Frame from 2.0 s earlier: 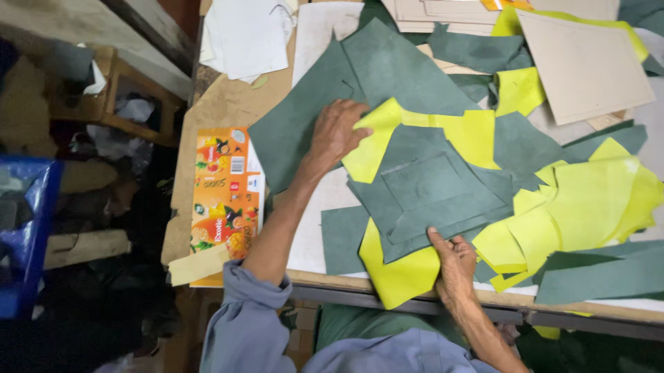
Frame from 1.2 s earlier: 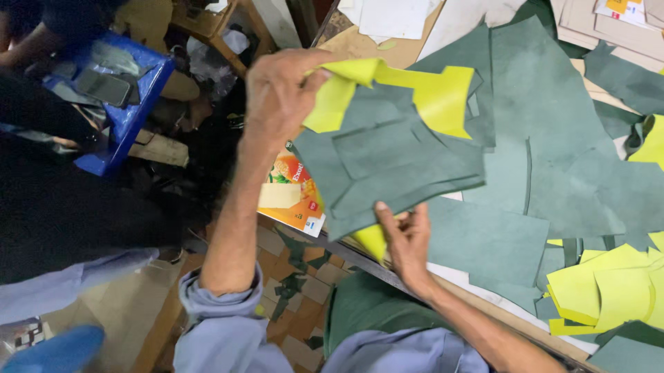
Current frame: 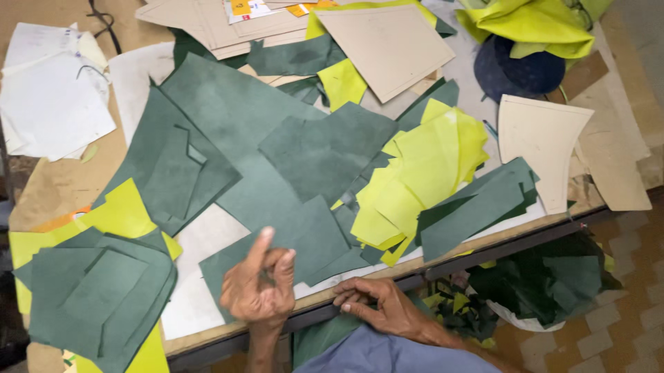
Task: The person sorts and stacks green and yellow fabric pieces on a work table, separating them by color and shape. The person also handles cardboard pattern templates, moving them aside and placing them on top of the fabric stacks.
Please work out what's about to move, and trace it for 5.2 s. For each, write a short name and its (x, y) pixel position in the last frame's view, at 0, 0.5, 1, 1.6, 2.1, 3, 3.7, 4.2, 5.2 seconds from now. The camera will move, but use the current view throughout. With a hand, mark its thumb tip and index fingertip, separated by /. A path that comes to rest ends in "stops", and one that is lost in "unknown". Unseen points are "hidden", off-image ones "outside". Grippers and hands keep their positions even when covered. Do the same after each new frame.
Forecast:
large notched yellow fabric piece: (423, 171) (423, 171) (417, 153) (357, 195) outside outside (85, 306) (83, 283) (83, 283)
long yellow fabric panel: hidden hidden hidden hidden hidden hidden hidden (429, 174) (495, 167)
left hand: (288, 246)/(257, 229) (424, 196)/(425, 179) (424, 197)/(425, 177) (363, 253)/(349, 244) outside outside (109, 304)/(74, 301) (345, 218)/(342, 208) (467, 257)/(481, 236)
right hand: (347, 303)/(339, 289) (476, 145)/(479, 123) (451, 117)/(450, 108) (354, 223)/(348, 201) (246, 362)/(233, 355) outside/(174, 368) (268, 368)/(252, 356) (425, 239)/(416, 219) (482, 175)/(479, 156)

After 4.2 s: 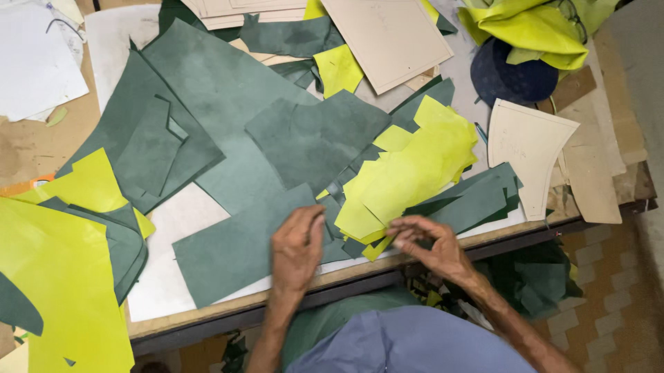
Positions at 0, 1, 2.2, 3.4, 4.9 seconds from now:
long yellow fabric panel: (410, 181) (462, 187) (411, 187) (44, 240) (47, 256)
curved tapered yellow fabric pieces: hidden hidden hidden (365, 177) (468, 153)
left hand: (319, 216)/(318, 205) (433, 270)/(450, 252) (369, 201)/(363, 189) (13, 326)/outside (433, 182)/(435, 163)
right hand: (396, 245)/(390, 224) (460, 190)/(460, 170) (469, 178)/(478, 158) (126, 231)/(79, 206) (481, 150)/(485, 136)

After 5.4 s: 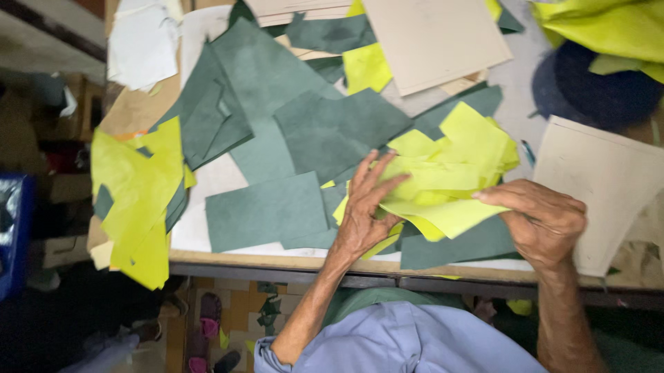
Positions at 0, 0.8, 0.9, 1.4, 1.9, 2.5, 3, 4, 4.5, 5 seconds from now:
curved tapered yellow fabric pieces: (441, 212) (185, 121) (190, 119) (183, 123) (260, 73) (299, 26) stops
stack of angular green fabric pieces: (211, 109) (211, 109) (211, 109) (192, 93) (231, 61) (218, 68) stops
wide green fabric panels: (337, 130) (337, 130) (337, 130) (337, 130) (337, 130) (337, 130) (337, 130) (337, 130) (352, 120) (388, 147)
left hand: (406, 218)/(402, 180) (158, 151)/(136, 131) (169, 151)/(151, 134) (148, 154)/(130, 144) (125, 155)/(114, 145) (312, 162)/(314, 147) (406, 195)/(411, 185) (331, 143)/(290, 113) (331, 128)/(309, 138) (352, 154)/(360, 111)
right hand: (496, 196)/(486, 190) (219, 106)/(219, 92) (221, 103)/(225, 85) (205, 102)/(223, 91) (274, 43)/(284, 7) (547, 160)/(569, 145) (523, 188)/(531, 170) (496, 205)/(502, 189) (565, 208)/(573, 197) (409, 173)/(425, 120)

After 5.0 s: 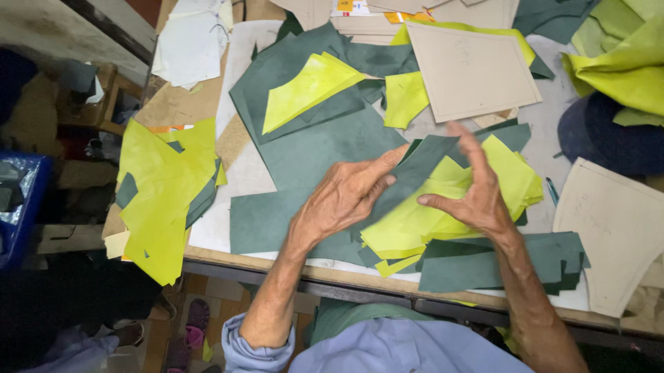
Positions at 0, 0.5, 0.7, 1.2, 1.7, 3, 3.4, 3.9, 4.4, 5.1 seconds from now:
wide green fabric panels: (410, 176) (298, 95) (309, 91) stops
trapezoid cardboard template: (472, 70) (472, 70) (472, 70) (472, 70) (466, 55) (402, 95) (439, 70) (530, 16) (502, 44) (502, 44)
cardboard template with curved edge: (614, 228) (614, 228) (614, 228) (614, 228) (622, 219) (610, 226) outside (560, 4) (518, 39) (518, 39)
small L-shaped yellow fabric pieces: hidden hidden hidden hidden hidden (454, 208) (454, 208) (454, 208) (454, 208) (473, 208)
left hand: (379, 181)/(392, 143) (251, 98)/(228, 70) (254, 106)/(232, 81) (397, 119)/(396, 109) (461, 89)/(459, 89) (420, 161)/(404, 143) (461, 148)/(442, 129) (472, 130)/(468, 105) (401, 216)/(392, 205) (456, 218)/(454, 212)
right hand: (428, 202)/(447, 155) (340, 92)/(346, 67) (368, 101)/(376, 67) (604, 234)/outside (623, 242)/outside (663, 219)/outside outside (560, 24)/(608, 23) (519, 212)/(537, 193) (508, 230)/(529, 210)

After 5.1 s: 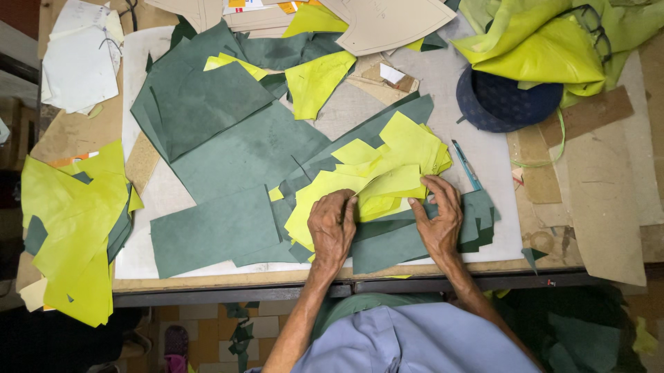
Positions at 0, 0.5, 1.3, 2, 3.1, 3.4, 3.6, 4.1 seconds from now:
small L-shaped yellow fabric pieces: (386, 184) (379, 178) (355, 177) (197, 104) stops
small pointed yellow fabric piece: hidden hidden (376, 194) (376, 194) (376, 194) (387, 183) (395, 175) (237, 100)
left hand: (354, 198)/(350, 194) (344, 180)/(348, 173) (323, 185)/(319, 172) (168, 105)/(149, 83) (370, 206)/(359, 189) (369, 203)/(364, 194) (374, 204)/(369, 197) (202, 110)/(203, 93)
right hand: (411, 201)/(424, 178) (399, 188)/(407, 160) (363, 175)/(354, 160) (383, 210)/(386, 185) (404, 203)/(420, 175) (404, 202)/(417, 175) (406, 203)/(420, 177) (428, 218)/(445, 196)

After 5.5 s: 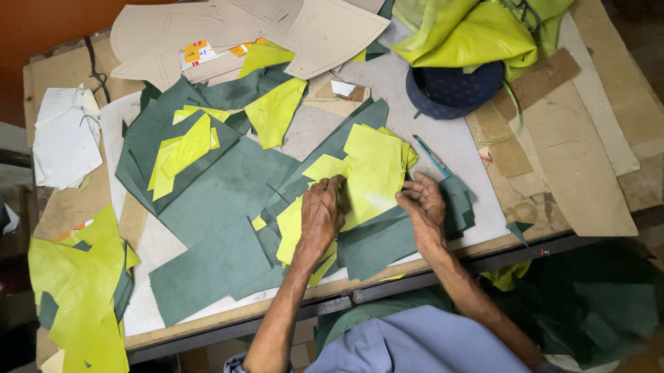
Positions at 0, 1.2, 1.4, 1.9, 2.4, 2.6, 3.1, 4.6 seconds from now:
large boot-shaped yellow fabric pieces: (365, 186) (319, 255) (333, 258) (354, 198) (203, 164) (190, 154) stops
rectangular yellow fabric strip: hidden hidden hidden hidden (299, 216) (299, 216) (299, 216) (310, 238)
left hand: (339, 212)/(340, 182) (318, 233)/(302, 201) (314, 240)/(313, 222) (279, 233)/(273, 227) (89, 202)/(80, 191) (86, 181)/(58, 168) (222, 239)/(217, 229) (296, 263)/(296, 246)
right hand: (395, 197)/(409, 175) (350, 251)/(332, 254) (334, 270)/(326, 276) (363, 166)/(367, 153) (209, 127)/(217, 92) (219, 120)/(222, 78) (472, 159)/(487, 143) (372, 214)/(379, 194)

